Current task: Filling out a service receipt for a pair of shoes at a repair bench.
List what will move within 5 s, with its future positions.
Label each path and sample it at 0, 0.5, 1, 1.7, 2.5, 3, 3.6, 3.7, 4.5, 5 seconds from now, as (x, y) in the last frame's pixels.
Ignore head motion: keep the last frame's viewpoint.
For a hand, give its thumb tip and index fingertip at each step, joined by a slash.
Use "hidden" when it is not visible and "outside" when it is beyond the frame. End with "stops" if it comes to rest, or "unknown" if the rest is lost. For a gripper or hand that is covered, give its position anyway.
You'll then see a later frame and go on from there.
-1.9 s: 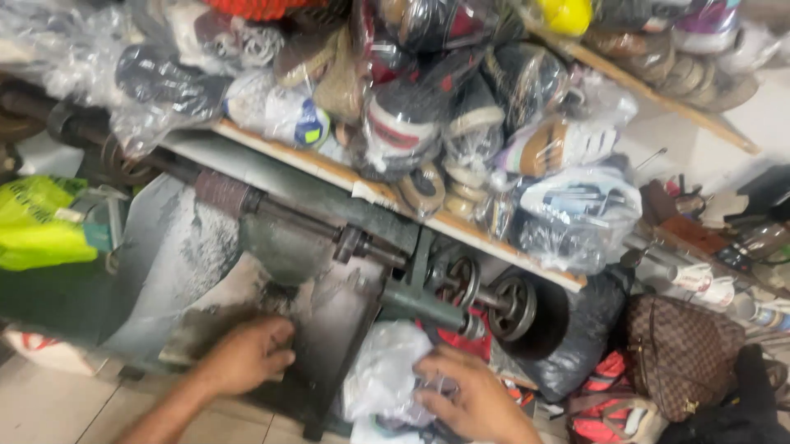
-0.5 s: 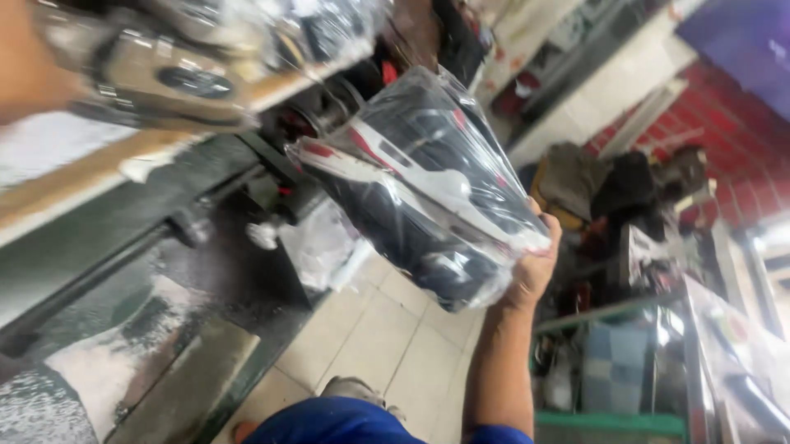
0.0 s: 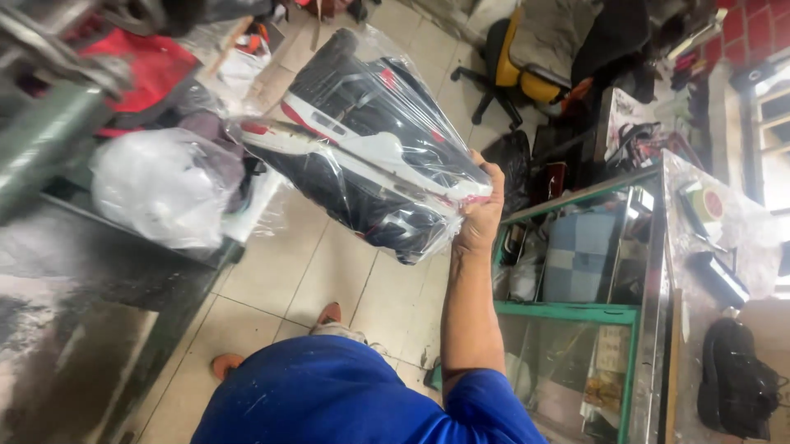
pair of black sneakers in clear plastic bag: (368, 148) (466, 144) (528, 118) (619, 84) (688, 57) (696, 69) (705, 102) (704, 105) (718, 100) (715, 101)
right hand: (459, 210)/(486, 167) (528, 188)/(548, 157) (586, 144)/(600, 120) (646, 140)/(631, 132) (680, 94)/(706, 90) (676, 105)/(698, 103) (668, 142)/(686, 147) (668, 146)/(686, 151) (721, 128)/(742, 143) (729, 121)/(739, 133)

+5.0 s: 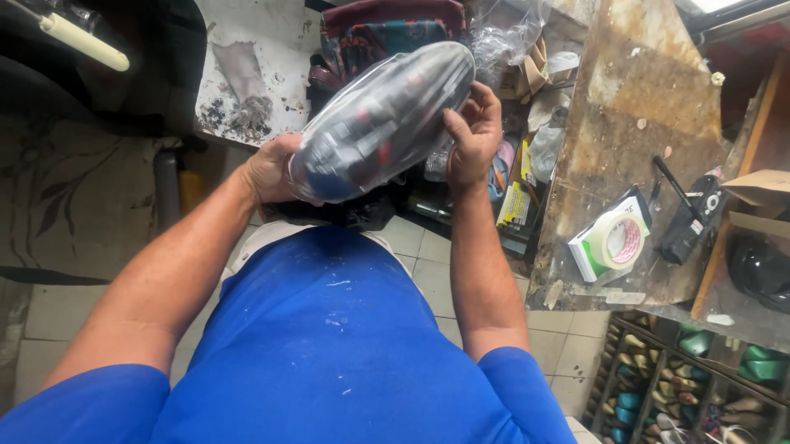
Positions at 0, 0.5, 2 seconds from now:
pair of black sneakers in clear plastic bag: (380, 121) (362, 95) outside
left hand: (304, 148)/(340, 156) (291, 109)/(353, 150) (291, 219)/(280, 184)
right hand: (447, 114)/(472, 86) (452, 77)/(463, 42) outside

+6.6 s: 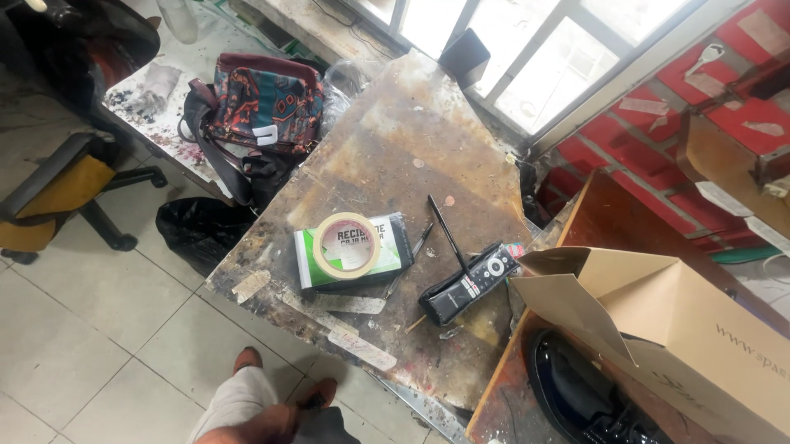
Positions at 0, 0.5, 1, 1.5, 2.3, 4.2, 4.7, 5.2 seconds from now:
crumpled clear plastic bag: (342, 89) (342, 89) (342, 89) (342, 89) (339, 100) (345, 138) stops
left hand: (296, 439)/(295, 436) (292, 381)/(294, 376) (245, 361)/(253, 360) (206, 308)/(211, 314) (324, 136)/(334, 116) (251, 175)/(264, 171) (215, 224)/(231, 218) (187, 273)/(202, 253)

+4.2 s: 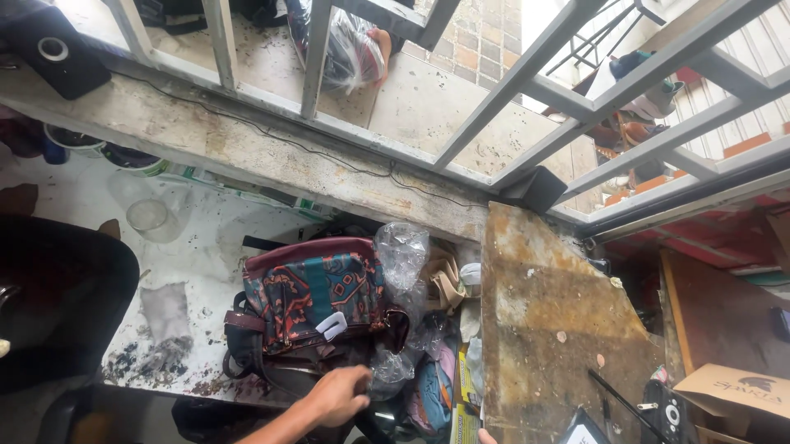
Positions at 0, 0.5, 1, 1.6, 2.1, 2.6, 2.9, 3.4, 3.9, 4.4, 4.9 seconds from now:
roll of masking tape: outside outside outside outside (548, 388) stops
green and white receipt book: (580, 432) (580, 432) (580, 432) (580, 432) (580, 432) (580, 432) outside outside outside outside outside
left hand: (366, 400)/(369, 381) outside outside outside outside outside outside outside outside outside outside

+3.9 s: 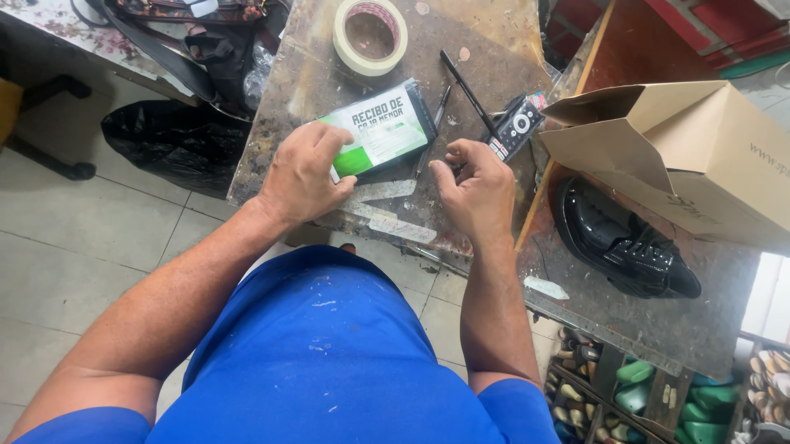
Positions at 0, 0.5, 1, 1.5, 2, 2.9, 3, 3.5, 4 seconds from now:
roll of masking tape: (370, 35) (370, 35) (370, 35) (370, 35) (370, 35) (370, 35) (370, 35) (370, 35) outside
green and white receipt book: (374, 133) (352, 120) (277, 147) (319, 155) (320, 150) (329, 154) stops
long black pencil: (469, 95) (469, 95) (469, 95) (469, 95) (469, 95) (469, 95) (456, 74) (469, 52) (388, 39)
left hand: (347, 171)/(349, 139) (341, 172)/(341, 139) (335, 205)/(321, 174) (232, 212)/(195, 169) (248, 190)/(207, 144) (261, 183)/(229, 126) (256, 187)/(224, 131) (254, 198)/(222, 144) (243, 205)/(211, 165)
right hand: (434, 164)/(450, 149) (408, 198)/(414, 185) (292, 162)/(315, 137) (413, 140)/(450, 107) (294, 173)/(322, 134) (410, 141)/(411, 116) (452, 130)/(466, 92) (485, 92)/(482, 49) (411, 33)/(405, 22)

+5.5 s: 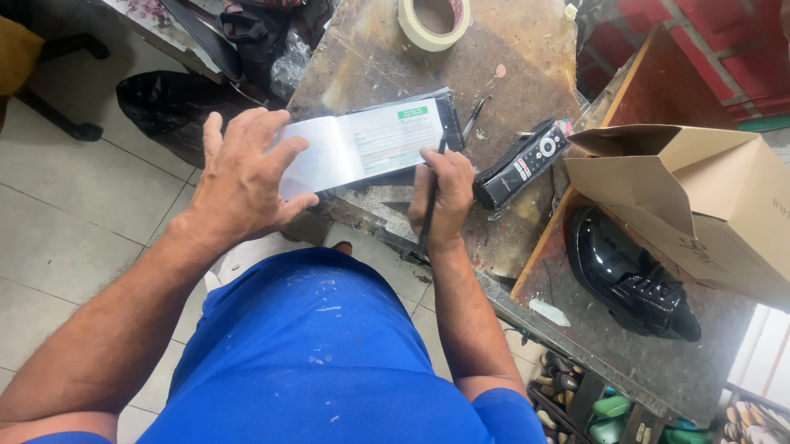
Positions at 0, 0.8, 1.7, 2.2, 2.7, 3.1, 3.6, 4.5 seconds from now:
green and white receipt book: (355, 146) (327, 129) (353, 132) (368, 132) (361, 133) (349, 132) (322, 134) (307, 123)
long black pencil: (433, 191) (385, 186) (425, 148) (563, 192) (557, 197) (523, 161) stops
clear ballpoint pen with black cap: (473, 120) (473, 120) (473, 120) (473, 120) (473, 120) (488, 144) (487, 156) (388, 196)
left hand: (310, 197)/(305, 145) (299, 160)/(351, 76) (368, 180)/(358, 151) (366, 150)/(366, 82) (375, 158)/(376, 150) (380, 167)/(377, 147) (367, 151)/(360, 151) (350, 159)/(325, 169)
right hand: (423, 165)/(424, 153) (393, 197)/(425, 165) (448, 162)/(473, 152) (510, 206)/(497, 214) (516, 239)/(544, 229) (467, 189)/(482, 190) (466, 214)/(482, 193) (364, 192)/(366, 173)

